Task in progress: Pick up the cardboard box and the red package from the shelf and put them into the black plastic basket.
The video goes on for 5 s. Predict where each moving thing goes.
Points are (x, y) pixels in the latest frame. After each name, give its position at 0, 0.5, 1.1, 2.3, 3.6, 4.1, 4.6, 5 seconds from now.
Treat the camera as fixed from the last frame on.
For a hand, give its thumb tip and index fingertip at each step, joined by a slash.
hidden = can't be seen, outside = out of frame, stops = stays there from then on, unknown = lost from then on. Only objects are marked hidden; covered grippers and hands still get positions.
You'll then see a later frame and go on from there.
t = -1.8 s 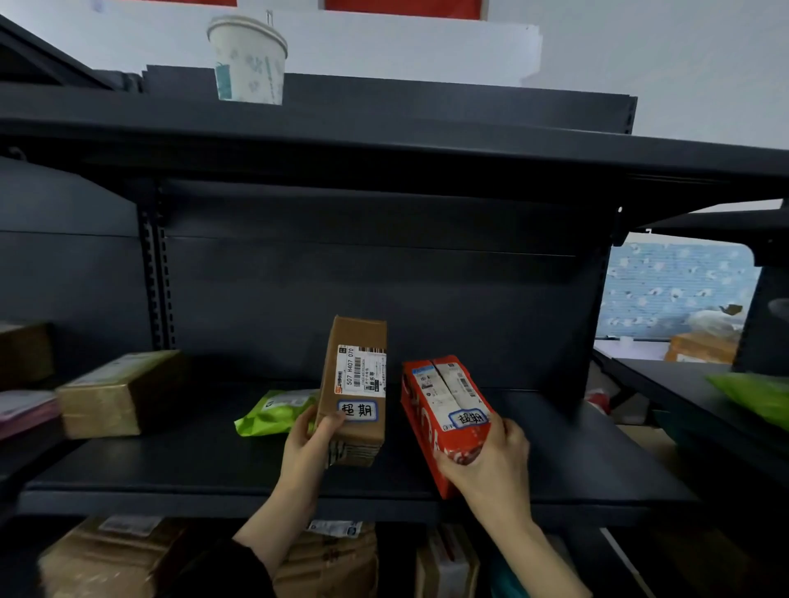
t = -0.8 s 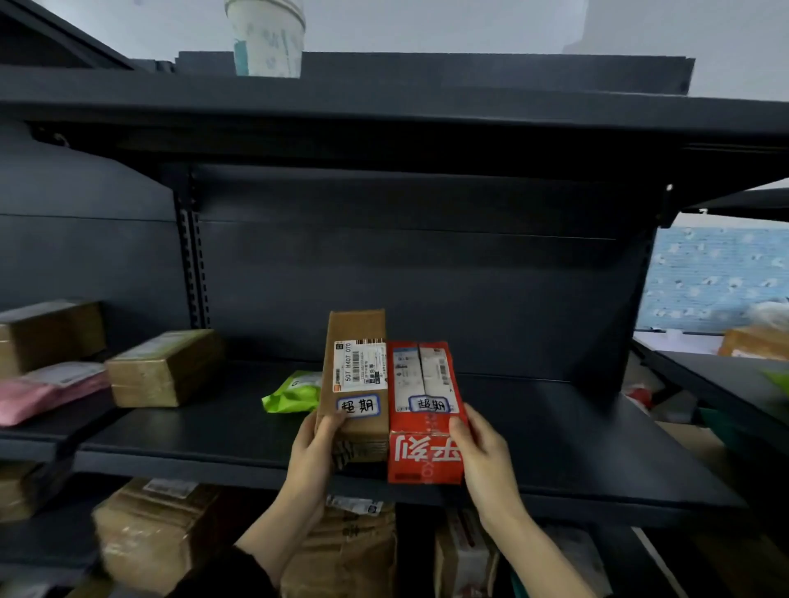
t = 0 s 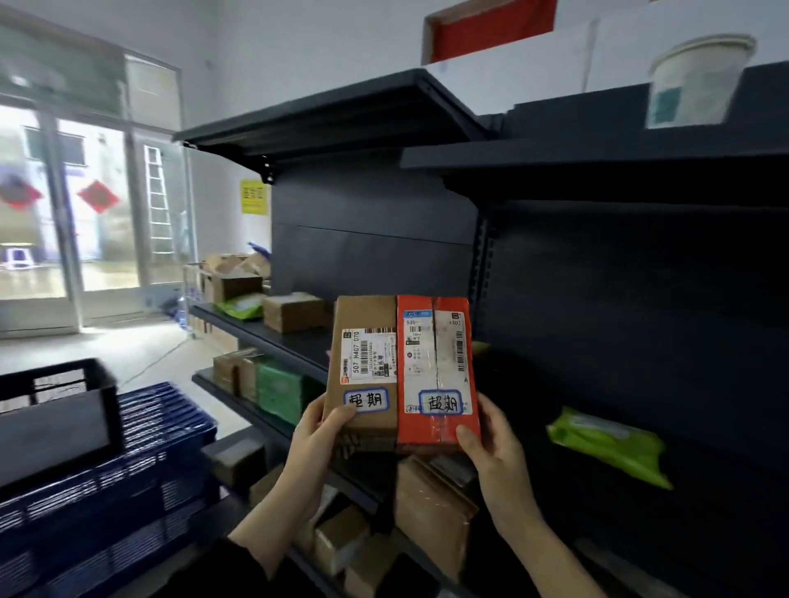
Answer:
narrow cardboard box with blue-bordered sticker: (364, 371) (137, 356) outside outside (22, 389) (40, 413) (50, 421) (50, 424)
red package: (435, 372) (194, 346) (63, 340) (27, 303) (61, 381) (77, 410) (85, 417) (85, 420)
left hand: (354, 407)/(347, 398) (112, 389)/(115, 382) outside outside (21, 400)/(17, 405) (39, 422)/(32, 426) (48, 430)/(42, 434) (48, 434)/(41, 437)
right hand: (452, 424)/(465, 389) (211, 387)/(221, 359) (85, 370)/(89, 347) (43, 316)/(46, 306) (70, 380)/(72, 381) (86, 410)/(85, 411) (95, 417)/(92, 418) (96, 419)/(97, 418)

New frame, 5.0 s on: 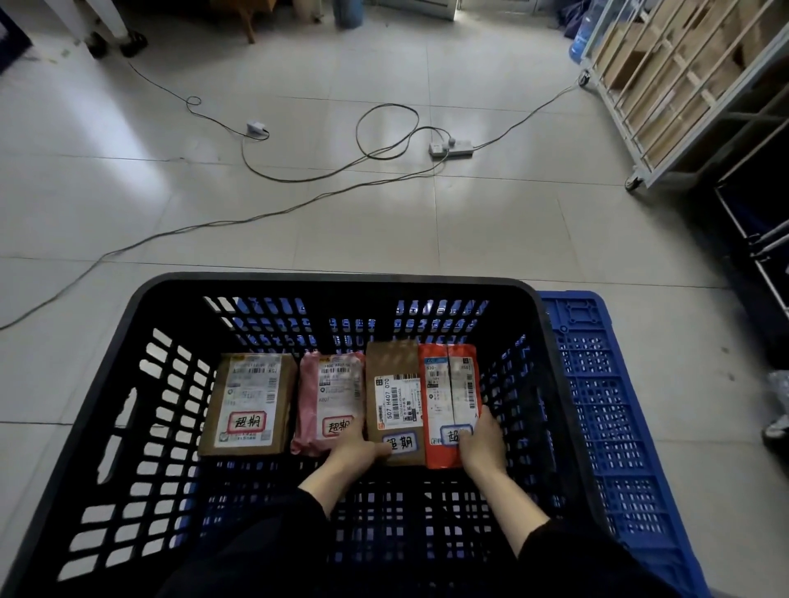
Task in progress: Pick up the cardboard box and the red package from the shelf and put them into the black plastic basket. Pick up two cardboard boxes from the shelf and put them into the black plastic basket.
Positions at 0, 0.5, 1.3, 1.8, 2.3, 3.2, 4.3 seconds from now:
left hand: (388, 453)/(379, 419) (391, 439)/(349, 378) outside/(417, 549) unknown
right hand: (471, 429)/(470, 409) (463, 428)/(478, 410) outside unknown

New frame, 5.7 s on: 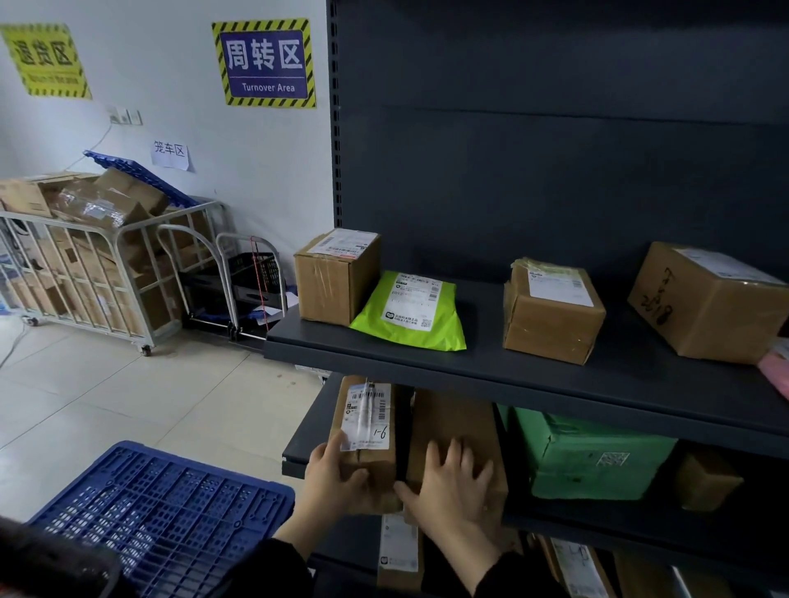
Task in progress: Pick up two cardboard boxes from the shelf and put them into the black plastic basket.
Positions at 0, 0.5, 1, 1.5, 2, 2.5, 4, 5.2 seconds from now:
large cardboard box with red-bordered sticker: (454, 450) (480, 457) (485, 456) (477, 466) (473, 465) (461, 470) (493, 489) (471, 491)
left hand: (363, 471)/(350, 434) (392, 518)/(392, 519) (444, 498)/(463, 506) (446, 463)/(456, 460) (446, 491)/(456, 511) (441, 490)/(418, 484) (478, 533)/(450, 499) (451, 520)/(436, 501)
right hand: (395, 478)/(432, 435) (431, 482)/(461, 441) (468, 477)/(488, 440) (506, 476)/(499, 457) (487, 469)/(495, 435) (522, 506)/(509, 483) (565, 504)/(556, 482) (569, 585)/(558, 511)

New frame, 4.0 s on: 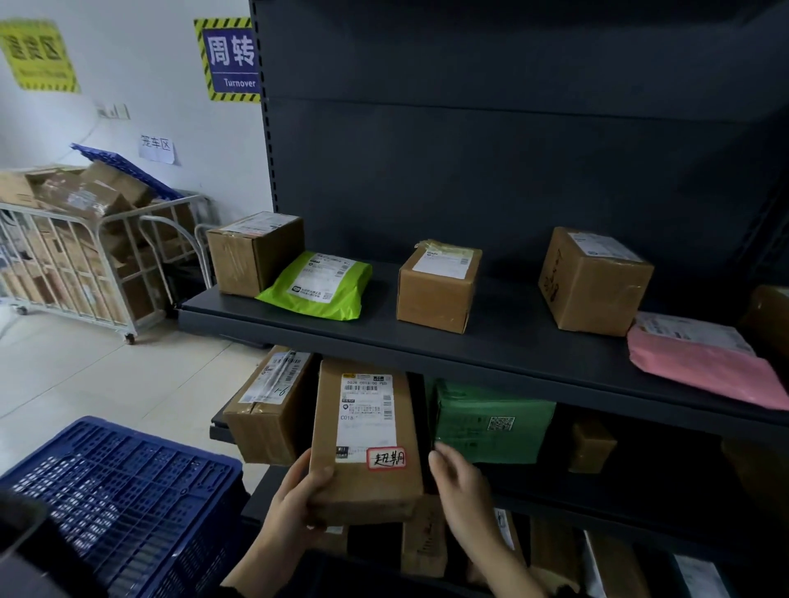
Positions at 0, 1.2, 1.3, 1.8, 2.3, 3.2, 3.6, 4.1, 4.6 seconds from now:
large cardboard box with red-bordered sticker: (365, 439) (349, 442) (350, 443) (349, 444) (342, 468) (321, 442) (327, 493) outside (641, 580)
green box: (493, 424) (474, 424) (474, 426) (468, 438) (456, 450) (449, 438) (486, 447) stops
left hand: (336, 472)/(327, 448) (321, 464)/(318, 451) (322, 463)/(319, 449) (318, 469)/(317, 452) (309, 490)/(312, 471) (279, 478)/(291, 452) (284, 556)/(287, 507) outside outside/(583, 572)
right hand: (428, 453)/(433, 439) (428, 524)/(430, 463) (429, 523)/(429, 462) (473, 408)/(495, 385) (482, 495)/(524, 463) (482, 418)/(514, 414) (525, 499)/(558, 467) outside/(721, 564) (734, 562)/(744, 525)

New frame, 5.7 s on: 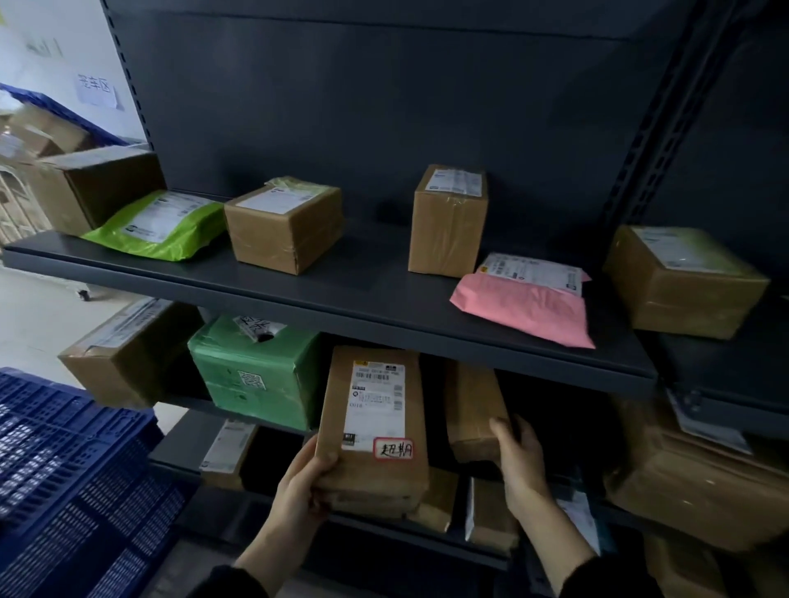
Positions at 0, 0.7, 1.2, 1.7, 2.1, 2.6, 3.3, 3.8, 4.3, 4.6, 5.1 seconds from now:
large cardboard box with red-bordered sticker: (374, 428) (394, 461) (397, 464) (411, 467) (381, 499) (373, 515) (392, 482) (353, 494) (201, 520) outside outside
small cardboard box with red-bordered sticker: (476, 413) (512, 420) (510, 423) (517, 449) (503, 458) (507, 455) (490, 450) (469, 457) (357, 442) (186, 451) outside
left hand: (338, 461)/(346, 436) (361, 496)/(370, 468) (362, 502)/(374, 473) (377, 512)/(374, 471) (340, 567)/(345, 510) (331, 586)/(331, 525) (358, 526)/(357, 490) (311, 562)/(308, 507) outside/(139, 555) outside outside
right hand: (491, 419)/(505, 411) (504, 480)/(496, 435) (503, 458)/(547, 432) (500, 514)/(559, 477) (489, 540)/(562, 480) (482, 490)/(539, 482) (511, 472)/(511, 481) (504, 498)/(508, 474) (403, 485)/(405, 457) (229, 491)/(248, 455) outside

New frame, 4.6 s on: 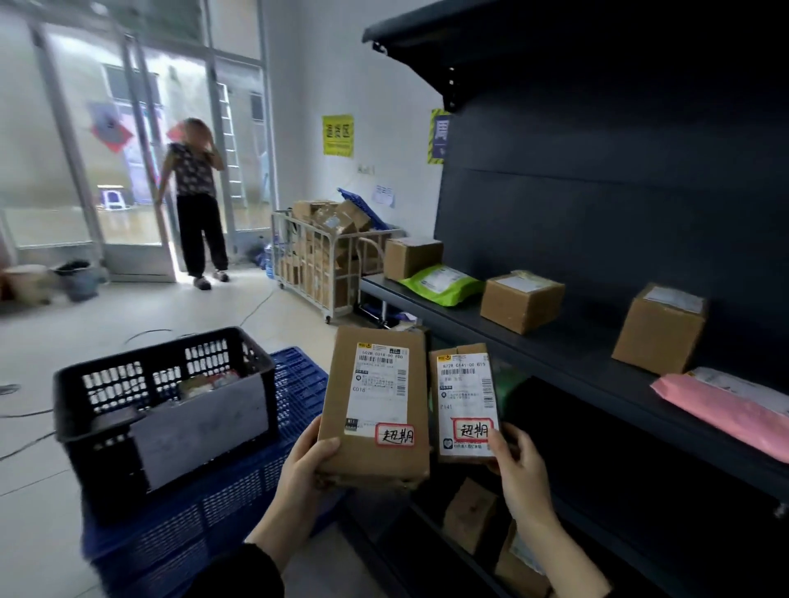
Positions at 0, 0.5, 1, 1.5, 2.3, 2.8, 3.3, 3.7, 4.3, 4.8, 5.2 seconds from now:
large cardboard box with red-bordered sticker: (376, 406) (201, 349) (118, 341) (149, 318) (150, 351) (146, 409) (158, 418) (156, 419) (155, 406) (159, 431) (160, 428)
small cardboard box with red-bordered sticker: (465, 403) (300, 343) (226, 331) (230, 321) (223, 340) (206, 366) (189, 378) (183, 376) (167, 379) (160, 406) (193, 386)
left hand: (342, 445)/(343, 413) (171, 383)/(172, 361) (95, 372)/(95, 357) (130, 347)/(124, 340) (124, 364)/(127, 368) (124, 409)/(136, 416) (132, 420)/(147, 422) (138, 416)/(140, 425) (135, 408)/(126, 417) (124, 440)/(121, 441) (145, 404)/(136, 405)
right hand: (489, 430)/(492, 423) (317, 360)/(322, 358) (240, 342)/(246, 342) (244, 325)/(248, 328) (235, 339)/(241, 344) (218, 361)/(225, 365) (203, 374)/(207, 380) (197, 373)/(195, 379) (184, 374)/(178, 382) (174, 401)/(173, 409) (209, 380)/(206, 384)

